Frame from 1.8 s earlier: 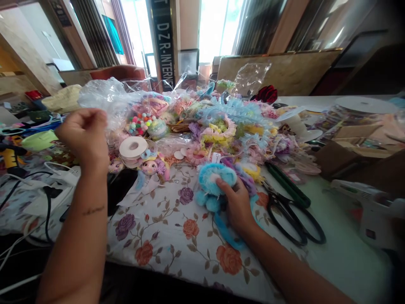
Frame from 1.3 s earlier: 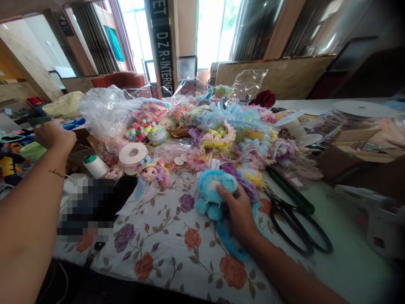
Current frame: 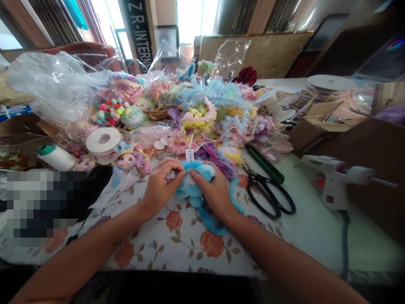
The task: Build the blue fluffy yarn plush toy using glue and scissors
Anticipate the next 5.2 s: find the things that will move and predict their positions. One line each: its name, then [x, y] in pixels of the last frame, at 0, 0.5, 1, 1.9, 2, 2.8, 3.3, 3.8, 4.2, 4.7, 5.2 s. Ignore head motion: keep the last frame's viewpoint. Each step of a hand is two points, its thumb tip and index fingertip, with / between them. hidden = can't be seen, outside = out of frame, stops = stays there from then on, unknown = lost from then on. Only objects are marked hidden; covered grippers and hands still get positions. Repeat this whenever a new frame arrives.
left hand: [184, 170]/[184, 174] [184, 170]/[181, 170] [170, 166]/[176, 158] [183, 186]/[190, 155] [182, 191]/[185, 154] [192, 207]/[198, 166] [181, 185]/[183, 150] [188, 204]/[196, 166] [177, 172]/[184, 167] [181, 171]/[181, 177] [180, 171]/[181, 177]

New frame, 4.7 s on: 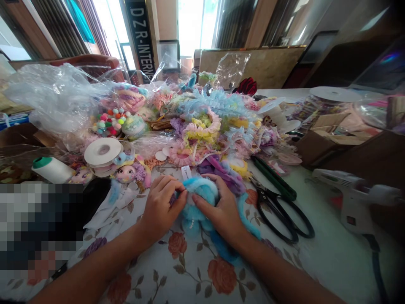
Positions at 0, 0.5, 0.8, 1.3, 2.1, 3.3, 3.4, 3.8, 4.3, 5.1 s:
blue fluffy yarn plush toy: [199, 199] [199, 199] [200, 198] [197, 200] [196, 200] [194, 191] [192, 189] [195, 191] [187, 181] [188, 180]
white hot glue gun: [356, 195] [356, 195] [356, 195] [356, 195] [356, 195] [356, 195] [356, 195] [356, 195] [325, 220] [213, 218]
left hand: [184, 188]/[184, 194] [183, 188]/[184, 195] [180, 185]/[180, 187] [184, 194]/[179, 189] [187, 191]/[190, 180] [183, 182]/[185, 174] [182, 181]/[184, 173] [185, 183]/[189, 178] [179, 177]/[179, 169] [179, 177]/[179, 164]
right hand: [193, 192]/[201, 178] [195, 190]/[201, 178] [195, 189]/[203, 178] [192, 192]/[201, 177] [194, 190]/[199, 180] [296, 167]/[278, 167] unknown

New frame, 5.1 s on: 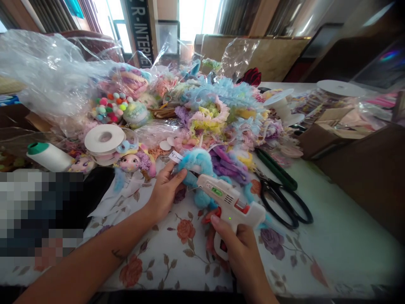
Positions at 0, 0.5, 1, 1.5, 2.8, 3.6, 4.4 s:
white hot glue gun: [230, 205] [230, 205] [230, 205] [230, 205] [230, 206] [227, 205] [354, 186]
right hand: [210, 210]/[207, 220] [209, 211]/[207, 222] [209, 210]/[206, 221] [207, 211]/[208, 224] [207, 211]/[207, 222] [205, 211]/[204, 213] [326, 187]/[325, 192]

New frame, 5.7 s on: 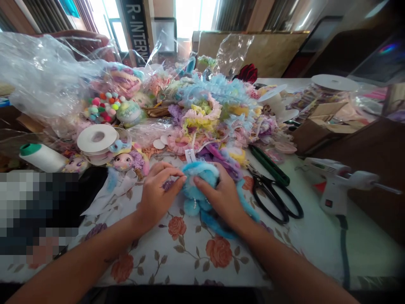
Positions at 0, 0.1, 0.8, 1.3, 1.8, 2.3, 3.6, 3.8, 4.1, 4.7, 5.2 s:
right hand: [193, 176]/[201, 169] [192, 177]/[200, 168] [191, 178]/[197, 173] [191, 176]/[198, 173] [190, 178]/[197, 175] [190, 177]/[197, 173] stops

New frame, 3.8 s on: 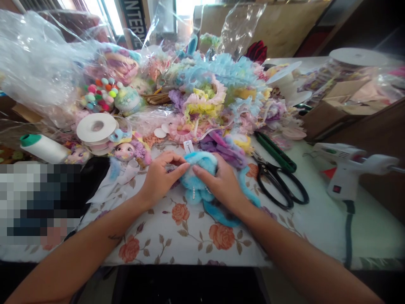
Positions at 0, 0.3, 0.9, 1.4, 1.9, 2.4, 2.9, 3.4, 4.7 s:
right hand: [193, 165]/[200, 161] [192, 166]/[200, 163] [191, 169]/[198, 164] [192, 167]/[198, 161] [191, 169]/[198, 164] [192, 169]/[198, 164] [192, 171]/[198, 165] [195, 168]/[198, 161] [196, 167]/[203, 154]

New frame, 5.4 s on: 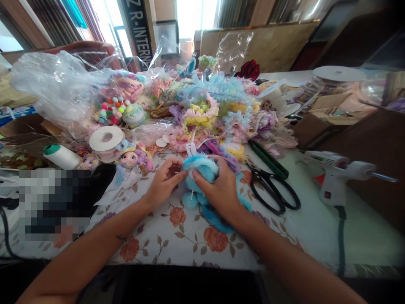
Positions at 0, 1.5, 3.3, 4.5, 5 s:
blue fluffy yarn plush toy: [199, 176] [191, 171] [182, 163] stops
white hot glue gun: [336, 172] [336, 172] hidden [221, 195] [221, 195]
left hand: [191, 170]/[182, 168] [191, 187]/[191, 173] [182, 174]/[181, 167] stops
right hand: [193, 170]/[203, 158] [188, 181]/[192, 152] unknown

